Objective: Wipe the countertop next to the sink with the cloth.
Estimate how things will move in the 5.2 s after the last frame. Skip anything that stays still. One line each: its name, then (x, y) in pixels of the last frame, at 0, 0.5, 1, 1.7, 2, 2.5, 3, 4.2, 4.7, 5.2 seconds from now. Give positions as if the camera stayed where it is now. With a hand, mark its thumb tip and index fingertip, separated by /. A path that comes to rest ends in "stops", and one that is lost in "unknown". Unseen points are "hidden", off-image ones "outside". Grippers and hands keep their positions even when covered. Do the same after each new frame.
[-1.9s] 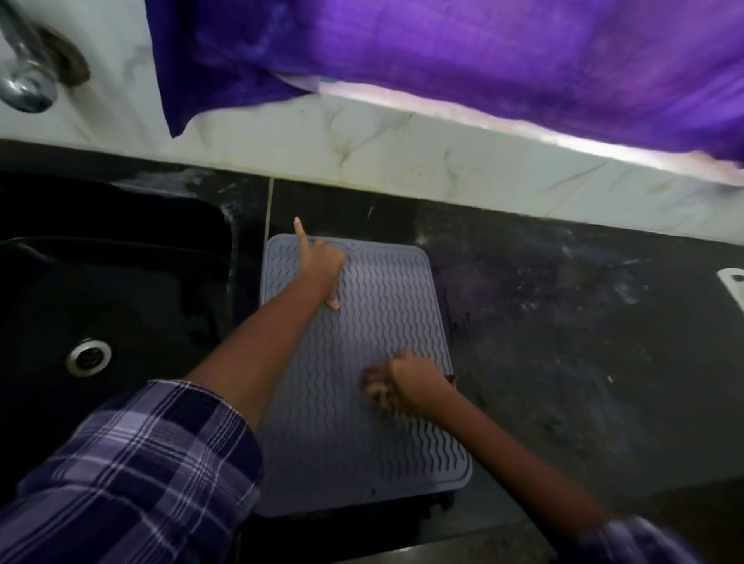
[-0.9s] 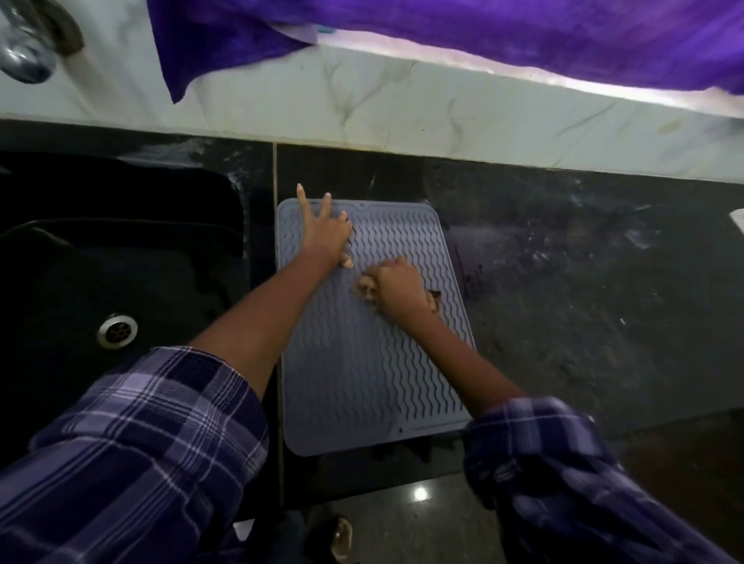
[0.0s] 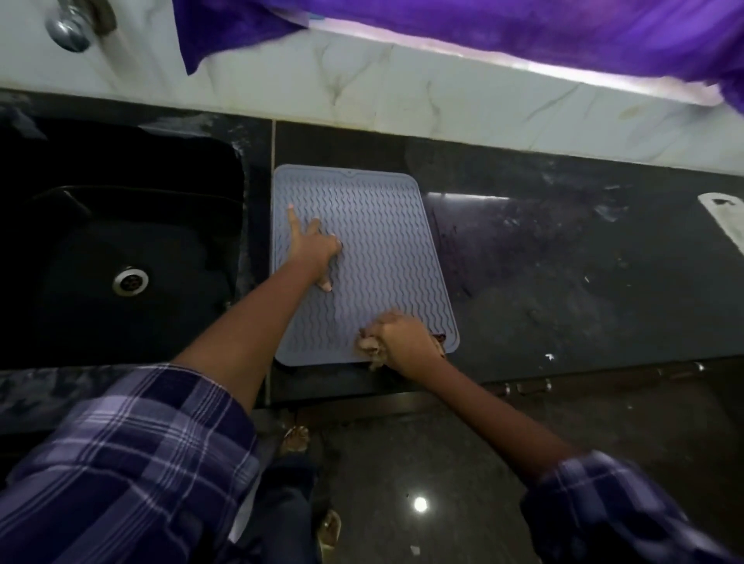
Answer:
brown checked cloth: (375, 347) (376, 287) (409, 281) (376, 183) (397, 241) (384, 234) (373, 186) (387, 206) (393, 278) (400, 335)
left hand: (326, 292)/(329, 251) (332, 324)/(341, 260) (347, 293)/(337, 255) (352, 219)/(347, 182) (352, 220)/(351, 177) (351, 221)/(348, 178) (351, 224)/(349, 183) (349, 223)/(345, 175) (343, 220)/(336, 220) (365, 273)/(346, 252)
right hand: (372, 344)/(369, 332) (371, 286)/(376, 279) (416, 276)/(414, 286) (380, 175)/(379, 175) (396, 234)/(399, 234) (388, 224)/(387, 225) (382, 182)/(380, 180) (392, 203)/(387, 207) (399, 263)/(396, 272) (405, 339)/(398, 332)

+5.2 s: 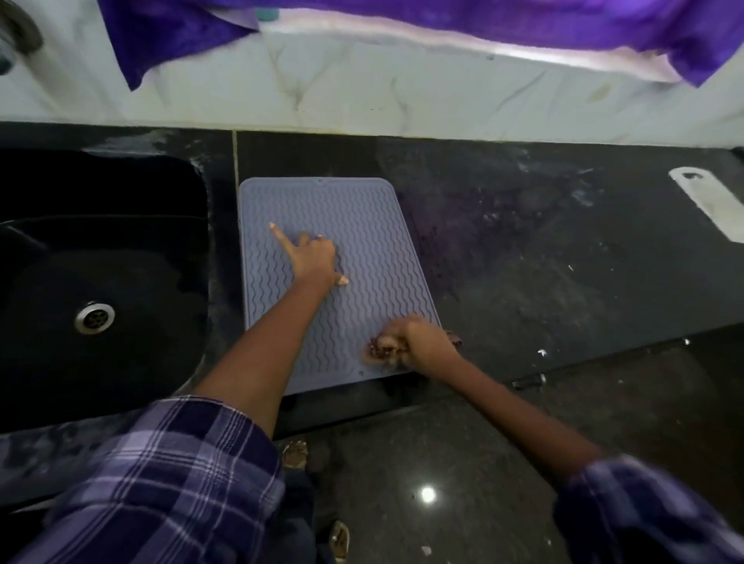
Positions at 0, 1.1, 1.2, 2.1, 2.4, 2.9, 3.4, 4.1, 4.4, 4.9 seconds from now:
brown checked cloth: (388, 348) (393, 316) (379, 291) (421, 218) (395, 217) (371, 253) (368, 235) (382, 296) (367, 257) (418, 343)
left hand: (346, 286)/(324, 265) (335, 316)/(322, 289) (332, 301)/(323, 275) (345, 234)/(334, 202) (346, 228)/(334, 182) (348, 225)/(326, 196) (349, 228)/(326, 197) (347, 253)/(330, 222) (351, 307)/(338, 249) (349, 319)/(335, 261)
right hand: (394, 352)/(386, 344) (391, 312)/(398, 309) (379, 297)/(387, 291) (376, 204)/(376, 205) (388, 198)/(392, 199) (376, 241)/(377, 242) (367, 231)/(366, 225) (382, 290)/(385, 284) (373, 250)/(373, 248) (407, 323)/(413, 334)

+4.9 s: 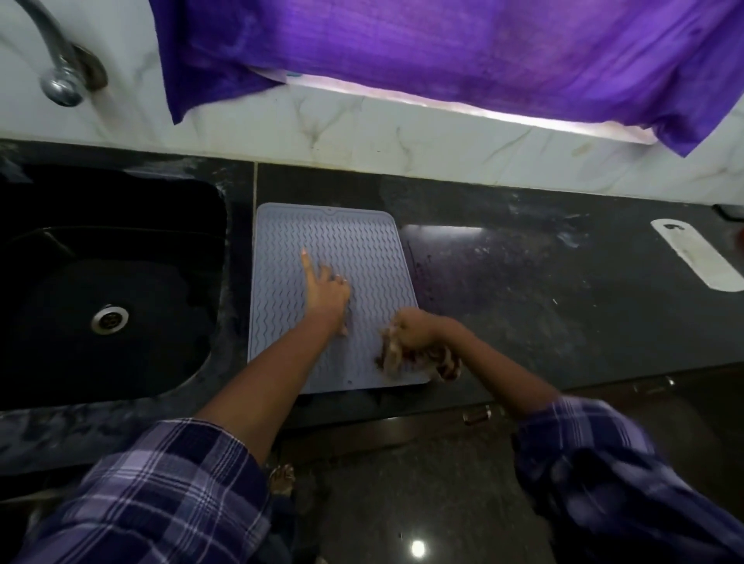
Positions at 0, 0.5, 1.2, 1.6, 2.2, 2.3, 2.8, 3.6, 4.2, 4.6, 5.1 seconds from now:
brown checked cloth: (407, 356) (396, 381) (403, 256) (377, 243) (383, 233) (385, 245) (365, 230) (393, 288) (385, 302) (396, 322) (405, 371)
left hand: (345, 331)/(337, 279) (346, 347)/(341, 279) (366, 252)/(352, 219) (365, 257)/(353, 222) (366, 259)/(352, 220) (366, 258)/(354, 220) (365, 252)/(335, 202) (370, 277)/(356, 248) (359, 318)/(354, 270) (356, 333)/(348, 283) (350, 352)/(345, 290)
right hand: (398, 337)/(403, 346) (403, 384)/(409, 387) (408, 235)/(404, 238) (386, 223)/(387, 227) (385, 208)/(385, 210) (384, 228)/(391, 230) (367, 206)/(364, 206) (394, 267)/(395, 266) (395, 290)/(392, 286) (394, 312)/(404, 314) (396, 358)/(406, 361)

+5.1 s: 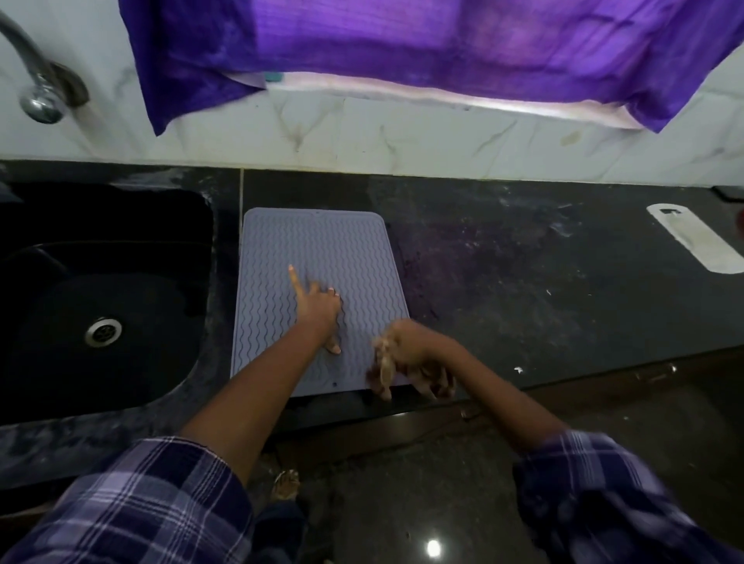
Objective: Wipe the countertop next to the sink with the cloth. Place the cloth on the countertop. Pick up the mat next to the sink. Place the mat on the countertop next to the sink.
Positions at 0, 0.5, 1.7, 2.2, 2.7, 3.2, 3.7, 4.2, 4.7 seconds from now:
brown checked cloth: (398, 370) (398, 371) (468, 283) stops
grey ribbed silicone mat: (321, 294) (321, 294) (321, 294) (321, 294) (328, 294) (347, 192) (370, 118) (345, 290) (336, 297)
left hand: (339, 353)/(332, 291) (338, 351)/(330, 292) (277, 258)/(273, 238) (252, 210)/(255, 204) (249, 188)/(250, 183) outside outside (227, 161)/(232, 149) (256, 195)/(261, 194)
right hand: (383, 356)/(393, 359) (400, 371)/(403, 360) (416, 248)/(427, 231) (373, 210)/(373, 211) (387, 190)/(389, 191) (454, 21)/(458, 22) outside (414, 158)/(419, 153) (384, 192)/(385, 195)

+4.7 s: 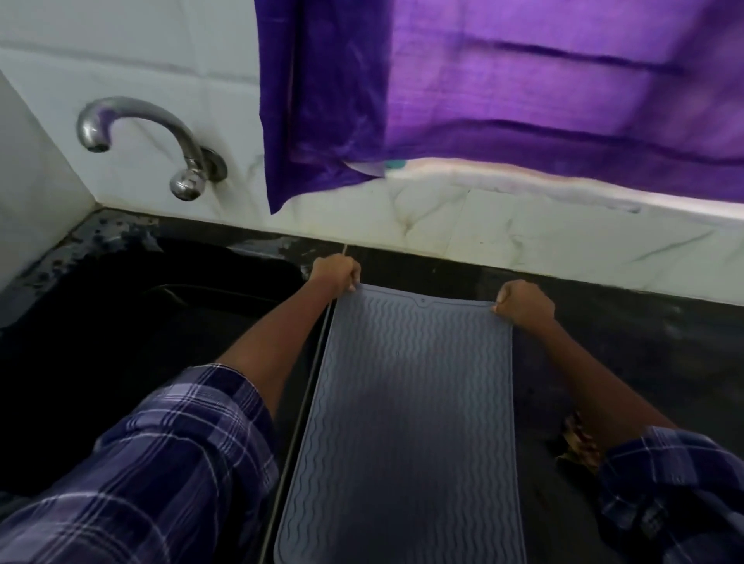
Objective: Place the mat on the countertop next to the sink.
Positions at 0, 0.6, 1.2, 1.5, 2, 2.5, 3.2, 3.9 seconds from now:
grey ribbed silicone mat: (412, 424) (406, 420) (407, 412) (408, 412) (401, 404) (400, 417) (397, 416) (393, 426)
left hand: (348, 286)/(355, 283) (347, 283)/(350, 281) (347, 281)/(349, 278) (341, 279)/(347, 276) (324, 379)/(319, 366) (304, 513)/(307, 492) (287, 507)/(296, 489) (288, 508)/(287, 487)
right hand: (497, 306)/(499, 308) (474, 295)/(480, 297) (471, 293)/(475, 295) (475, 299)/(479, 294) (460, 406)/(469, 406) (456, 552)/(460, 530) (446, 553)/(445, 524) (445, 552)/(450, 527)

